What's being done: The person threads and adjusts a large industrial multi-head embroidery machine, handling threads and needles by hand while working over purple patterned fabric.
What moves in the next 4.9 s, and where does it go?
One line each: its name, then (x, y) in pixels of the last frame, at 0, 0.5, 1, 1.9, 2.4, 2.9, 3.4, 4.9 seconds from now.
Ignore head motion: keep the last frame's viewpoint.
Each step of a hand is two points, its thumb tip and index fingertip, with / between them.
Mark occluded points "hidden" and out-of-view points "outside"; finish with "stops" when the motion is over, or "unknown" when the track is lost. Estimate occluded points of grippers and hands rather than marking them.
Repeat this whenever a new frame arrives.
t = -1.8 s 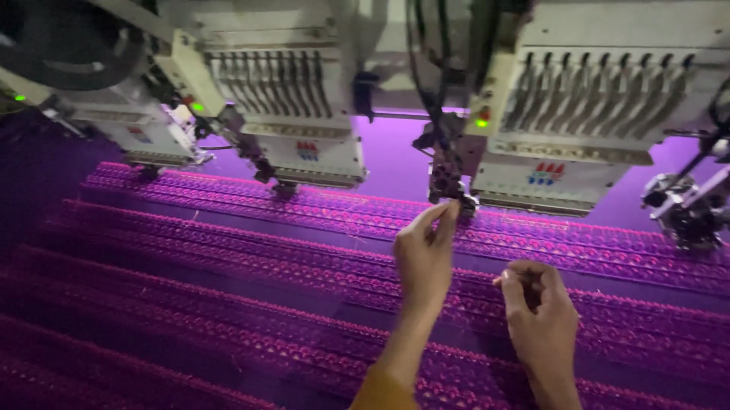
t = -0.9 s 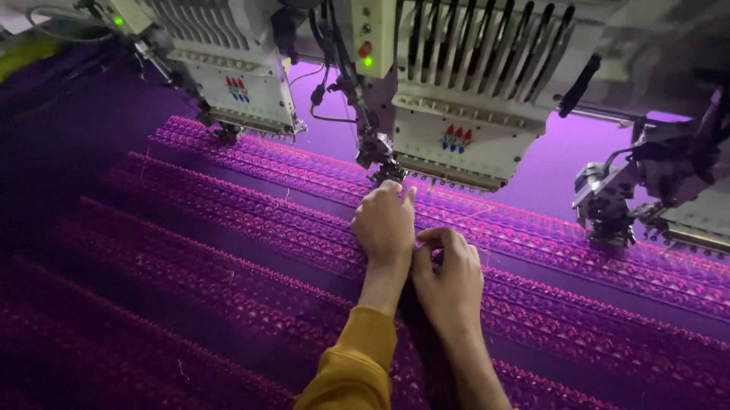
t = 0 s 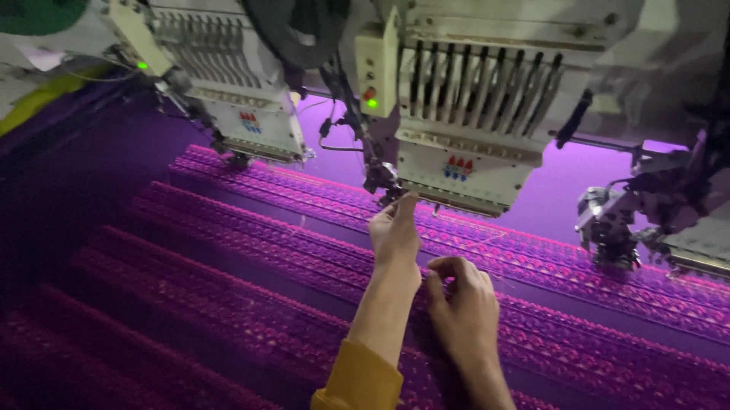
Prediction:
left hand: (414, 195)/(402, 221) (257, 227)/(259, 230) (292, 183)/(300, 183) (252, 213)/(271, 213) (252, 201)/(275, 200) (254, 184)/(260, 192) (237, 186)/(245, 177) (372, 308)/(364, 338)
right hand: (432, 276)/(431, 272) (319, 274)/(320, 268) (313, 265)/(317, 254) (298, 266)/(301, 258) (288, 258)/(291, 256) (259, 258)/(263, 256) (262, 259)/(264, 258) (348, 373)/(344, 366)

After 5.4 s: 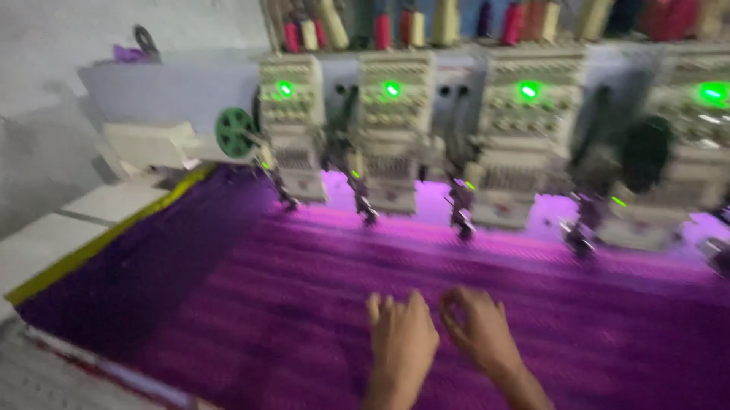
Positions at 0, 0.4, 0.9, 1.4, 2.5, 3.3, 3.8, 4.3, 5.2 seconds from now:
left hand: (420, 313)/(420, 311) outside outside outside outside outside outside outside (574, 250)/(567, 247)
right hand: (444, 314)/(441, 310) outside outside outside outside outside outside outside (621, 312)/(620, 304)

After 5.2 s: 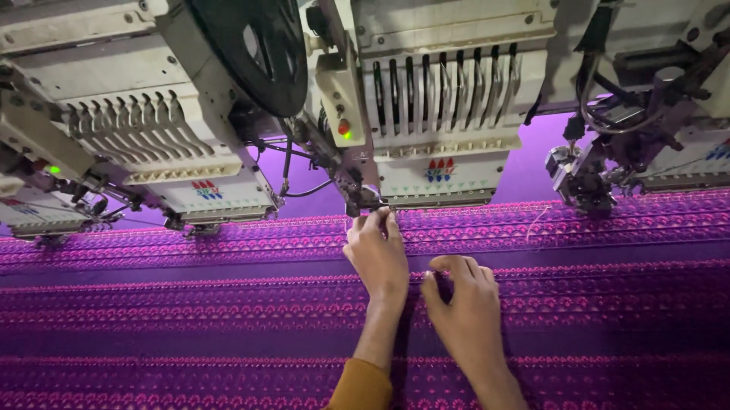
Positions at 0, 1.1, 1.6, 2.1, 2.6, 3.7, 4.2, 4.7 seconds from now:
loose pink thread end: (535, 221) (535, 221) (535, 221) (535, 221) (552, 215) hidden hidden hidden
left hand: (390, 216)/(389, 212) (399, 203)/(405, 210) (449, 238)/(454, 230) (544, 231)/(534, 233) (556, 217)/(560, 237) unknown
right hand: (429, 280)/(431, 270) (437, 278)/(434, 267) (476, 280)/(467, 270) (613, 313)/(607, 305) (621, 314)/(612, 309) unknown

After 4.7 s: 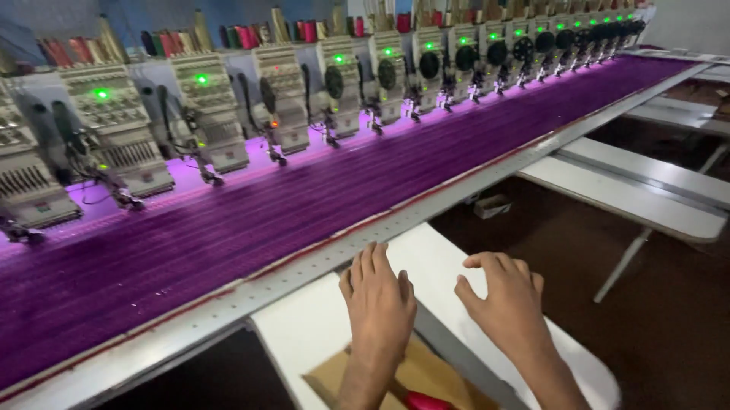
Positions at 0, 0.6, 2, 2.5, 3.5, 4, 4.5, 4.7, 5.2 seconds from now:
left hand: (400, 272)/(385, 244) (435, 271)/(418, 244) (333, 274)/(304, 275) (229, 241)/(216, 238) (186, 210)/(190, 209) (201, 218)/(203, 218) stops
right hand: (461, 281)/(467, 265) (486, 286)/(481, 265) (349, 280)/(337, 259) (248, 240)/(243, 232) (200, 213)/(201, 210) (215, 236)/(199, 211) (210, 219)/(211, 223) (209, 213)/(207, 213) (205, 215)/(203, 213)

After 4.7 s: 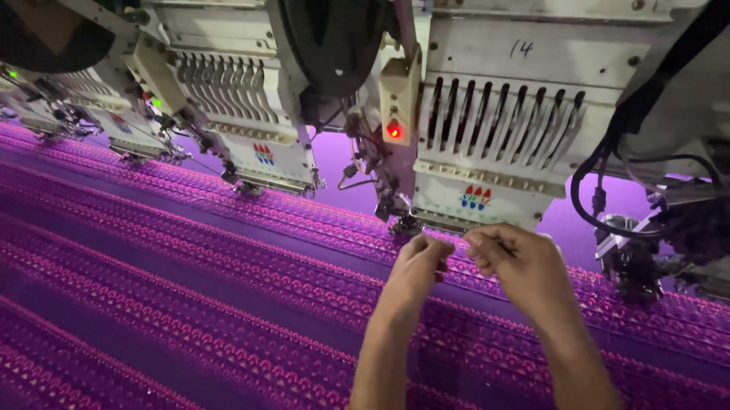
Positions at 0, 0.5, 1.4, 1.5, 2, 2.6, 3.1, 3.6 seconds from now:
thin pink embroidery thread: (459, 240) (454, 236) (447, 235) (448, 236) (448, 238) (429, 264) (434, 273) (445, 267)
left hand: (449, 247)/(448, 257) (448, 239)/(451, 248) (442, 243)/(444, 247) (444, 247)/(446, 246) (450, 249)/(451, 250) (431, 277)/(426, 274) (436, 287)/(431, 283) (431, 272)/(434, 269)
right hand: (474, 242)/(469, 236) (462, 239)/(460, 231) (459, 234)/(459, 230) (458, 234)/(459, 230) (458, 235)/(457, 228) (445, 286)/(433, 264) (473, 275)/(469, 260) (465, 274)/(460, 268)

